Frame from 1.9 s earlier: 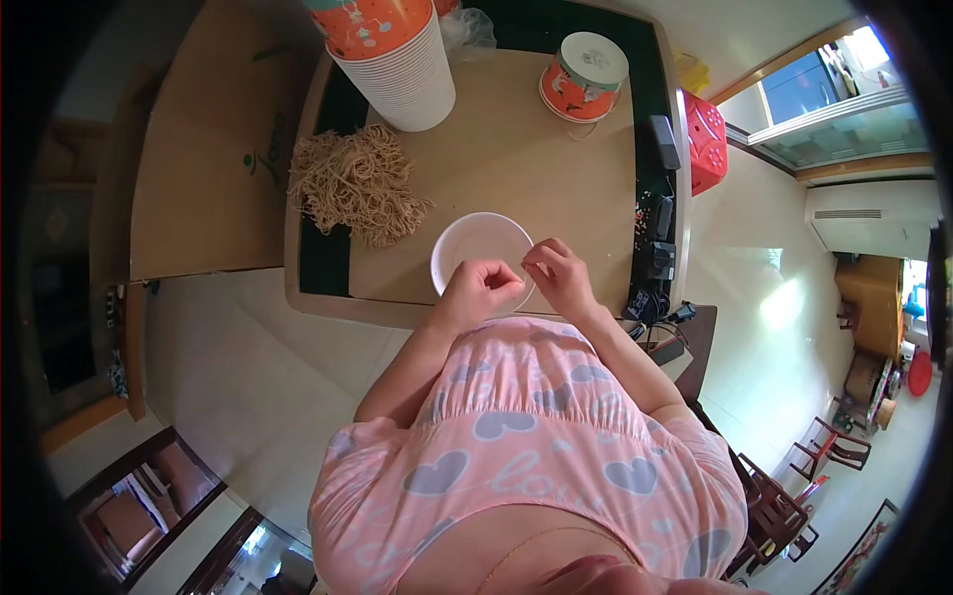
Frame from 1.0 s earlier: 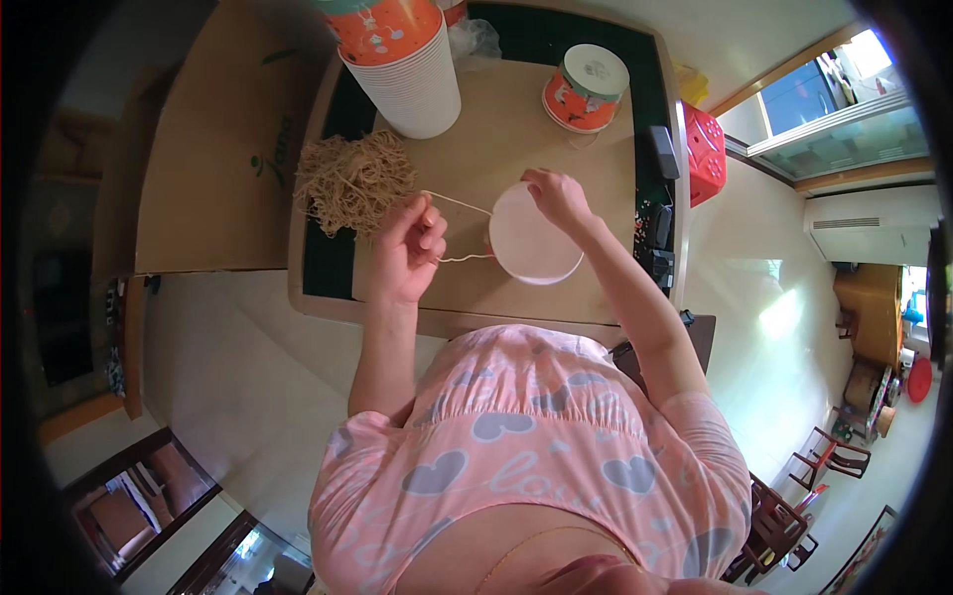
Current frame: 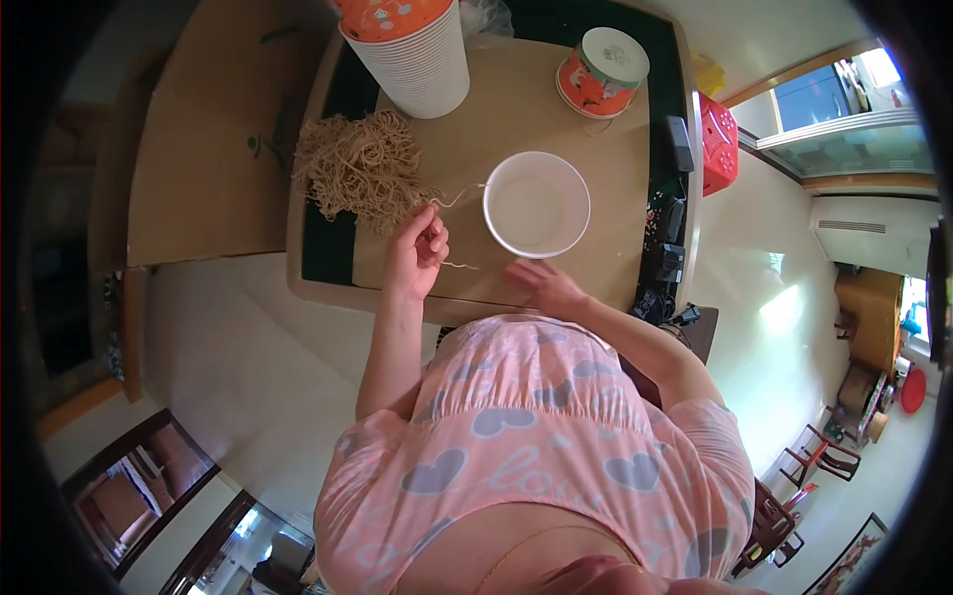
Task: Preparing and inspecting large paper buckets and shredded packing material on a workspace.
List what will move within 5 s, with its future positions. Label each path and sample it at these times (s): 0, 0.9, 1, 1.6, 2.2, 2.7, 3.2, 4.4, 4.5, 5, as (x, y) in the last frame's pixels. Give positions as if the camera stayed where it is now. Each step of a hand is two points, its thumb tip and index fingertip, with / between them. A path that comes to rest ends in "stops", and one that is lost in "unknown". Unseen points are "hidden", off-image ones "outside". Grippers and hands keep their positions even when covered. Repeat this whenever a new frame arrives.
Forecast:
orange paper bucket: (536, 204) (536, 204) (536, 204) (536, 204) (536, 204) (536, 204) (536, 204) (515, 183) stops
tan twine piece: (441, 204) (460, 200) (461, 200) (484, 193) (515, 252) (572, 241) (588, 218) (471, 200) stops
left hand: (425, 209)/(433, 208) (445, 208)/(452, 208) (446, 207)/(453, 208) (479, 206)/(486, 207) (515, 270)/(517, 269) (577, 227)/(577, 229) (588, 209)/(578, 228) (529, 217)/(538, 196) (532, 218)/(541, 197) (540, 223)/(549, 200)
right hand: (529, 302)/(513, 275) (591, 275)/(598, 245) (598, 274)/(607, 245) (547, 293)/(535, 287) (579, 247)/(563, 253) (573, 249)/(574, 246) (590, 225)/(589, 223) (555, 203)/(558, 200) stops

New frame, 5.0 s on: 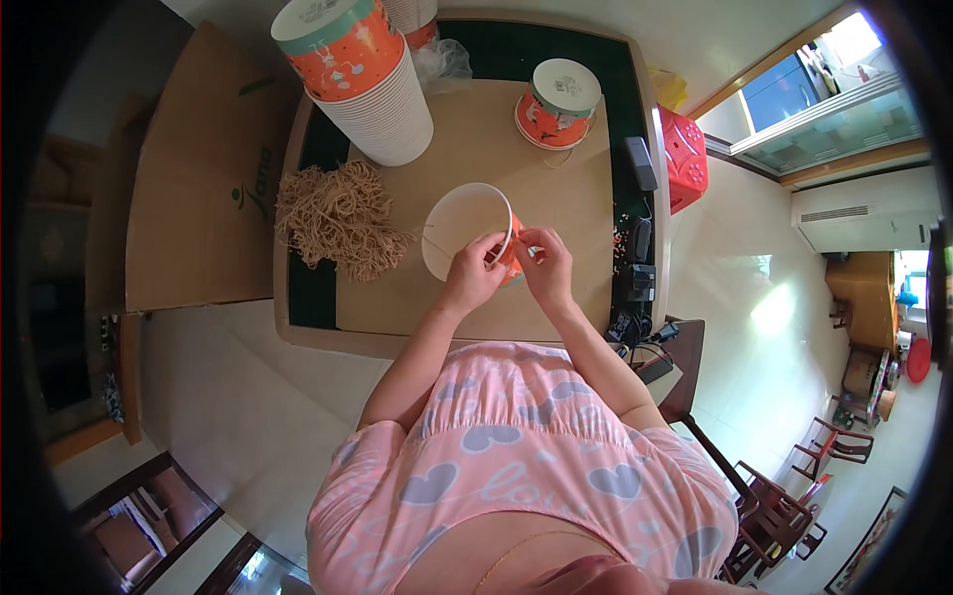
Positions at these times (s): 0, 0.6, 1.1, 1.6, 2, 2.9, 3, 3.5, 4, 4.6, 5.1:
orange paper bucket: (472, 232) (482, 252) (478, 269) (470, 266) stops
tan twine piece: (441, 247) (444, 269) (515, 271) (512, 268) (513, 265) (520, 279) (520, 277) (514, 267) stops
left hand: (503, 259)/(509, 237) (522, 277)/(520, 278) (517, 274)/(519, 276) (522, 275)/(519, 271) (521, 273)/(523, 273) (502, 289)/(514, 290) (504, 287)/(520, 285) (510, 267)/(513, 273) (505, 264)/(511, 267) (505, 269)/(510, 271) (507, 272)/(505, 269)
right hand: (519, 244)/(521, 241) (531, 285)/(532, 280) (521, 274)/(523, 265) (519, 271)/(521, 269) (522, 269)/(521, 264) (526, 265)/(524, 267) (525, 265)/(523, 267) (522, 268)/(521, 267) stops

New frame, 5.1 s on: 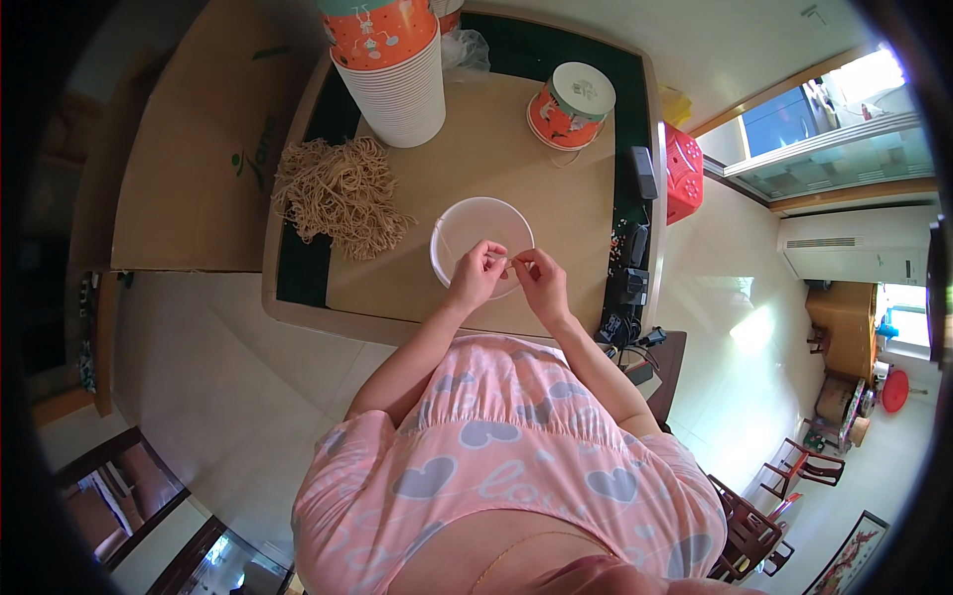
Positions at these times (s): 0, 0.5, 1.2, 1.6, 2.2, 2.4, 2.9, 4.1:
tan twine piece: (509, 259) (504, 274) stops
left hand: (507, 263)/(505, 260) (496, 273)/(494, 270) (494, 277)/(490, 276) (492, 278)/(488, 277) (491, 279)/(487, 278) (490, 278)/(487, 277) (492, 275)/(490, 270) (497, 272)/(496, 266)
right hand: (518, 264)/(519, 261) (512, 280)/(515, 269) stops

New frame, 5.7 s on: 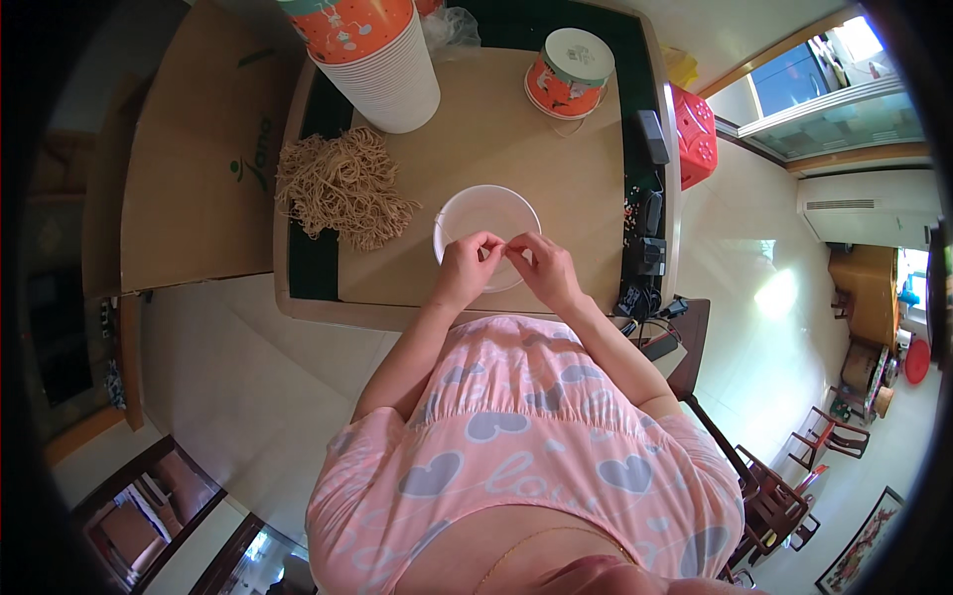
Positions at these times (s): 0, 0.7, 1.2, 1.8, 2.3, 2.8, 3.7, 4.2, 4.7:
orange paper bucket: (487, 235) (504, 286) (501, 284) (527, 284) (559, 167) (579, 56) (573, 65) stops
tan twine piece: (503, 247) (532, 258) (442, 288) (473, 277) hidden hidden hidden hidden hidden
orange paper bucket: (350, 27) (350, 27) (350, 27) (350, 27) (350, 27) (350, 27) (347, 5) outside outside
orange paper bucket: hidden hidden hidden hidden hidden hidden hidden (374, 45) outside
orange paper bucket: hidden hidden hidden hidden hidden hidden hidden (372, 51) outside
left hand: (502, 247)/(500, 247) (515, 268)/(515, 272) (452, 243)/(456, 239) (478, 257)/(481, 258) (501, 158)/(496, 133) (573, 302)/(601, 265) (321, 75)/(298, 71) (309, 33)/(306, 25) outside
right hand: (511, 254)/(514, 248) (540, 251)/(543, 243) (541, 242)/(536, 248) (542, 257)/(532, 250) (615, 150)/(612, 117) (604, 67)/(608, 46) (432, 33)/(428, 19) (416, 21)/outside outside

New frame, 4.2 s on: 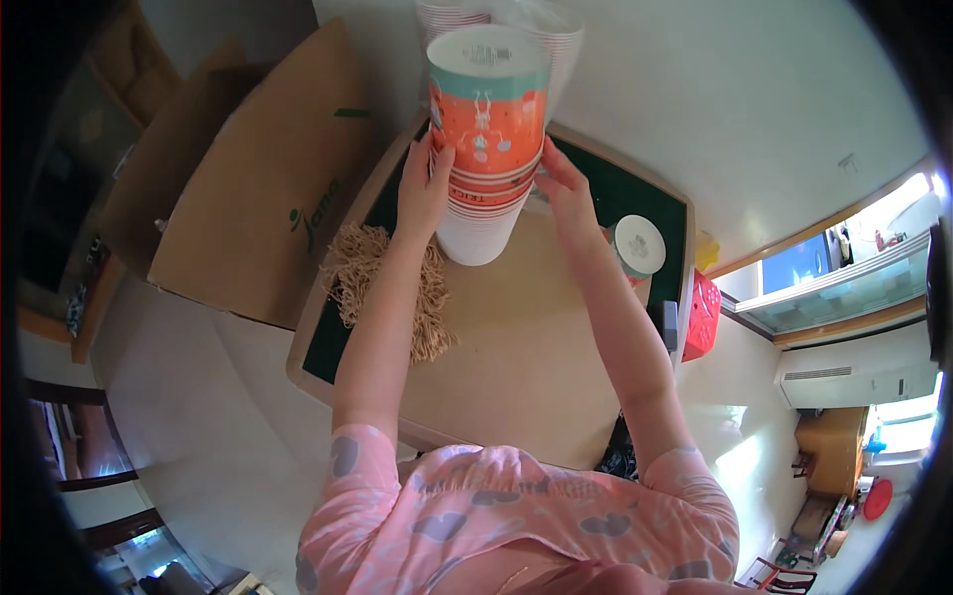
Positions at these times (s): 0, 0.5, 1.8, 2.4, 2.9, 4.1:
orange paper bucket: (487, 101) (507, 49) (542, 401) (585, 451) (585, 451) (540, 407)
orange paper bucket: (485, 178) (503, 122) (545, 407) (512, 407) (513, 403) (530, 310)
orange paper bucket: (485, 186) (504, 129) (594, 438) (617, 359) (600, 395) (607, 341)
left hand: (450, 145)/(442, 130) (465, 97)/(429, 60) (528, 419)/(547, 431) (530, 338)/(536, 315) (481, 378)/(489, 350) (424, 358)/(422, 353)
right hand: (534, 176)/(543, 138) (553, 121)/(592, 66) (577, 422)/(561, 387) (613, 275)/(607, 256) (632, 354)/(633, 355) (576, 448)/(576, 436)

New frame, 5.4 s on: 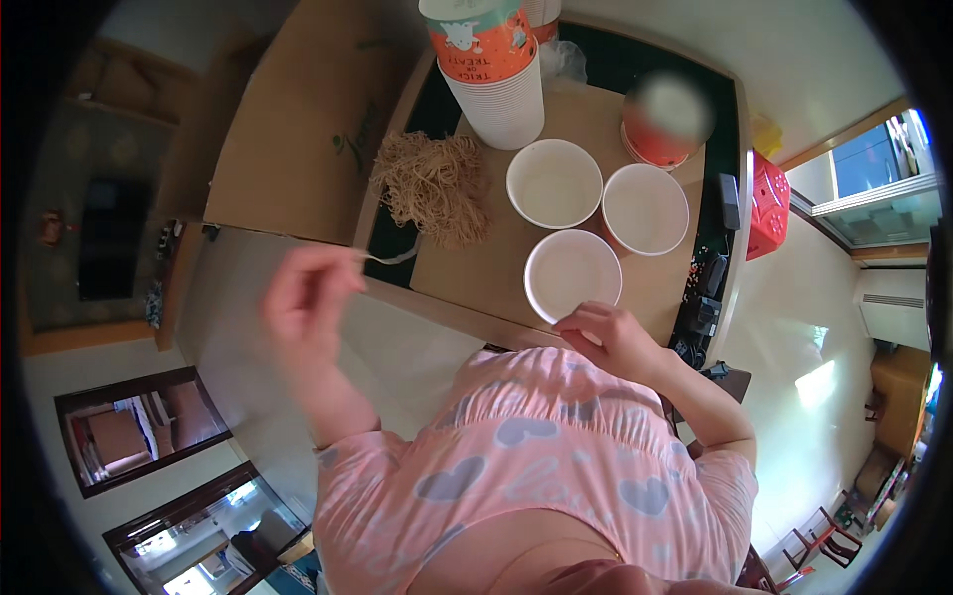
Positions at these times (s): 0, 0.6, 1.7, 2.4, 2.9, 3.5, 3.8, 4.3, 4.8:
tan twine piece: (390, 259) (555, 348) (575, 307) (587, 307) (587, 326) (584, 289) (591, 288) stops
left hand: (346, 269)/(347, 260) (547, 351)/(545, 346) (569, 301)/(578, 283) (580, 307)/(592, 285) (589, 299)/(586, 298) (584, 287)/(585, 290) (589, 284)/(588, 285) (596, 306)/(599, 301) (590, 294)/(590, 297)
right hand: (569, 341)/(561, 327) (563, 357)/(565, 353) (593, 300)/(594, 296) (596, 303)/(597, 298) (601, 319)/(601, 315) (601, 286)/(602, 277) (598, 292)/(602, 285) (603, 283)/(604, 282) (599, 294)/(602, 291)

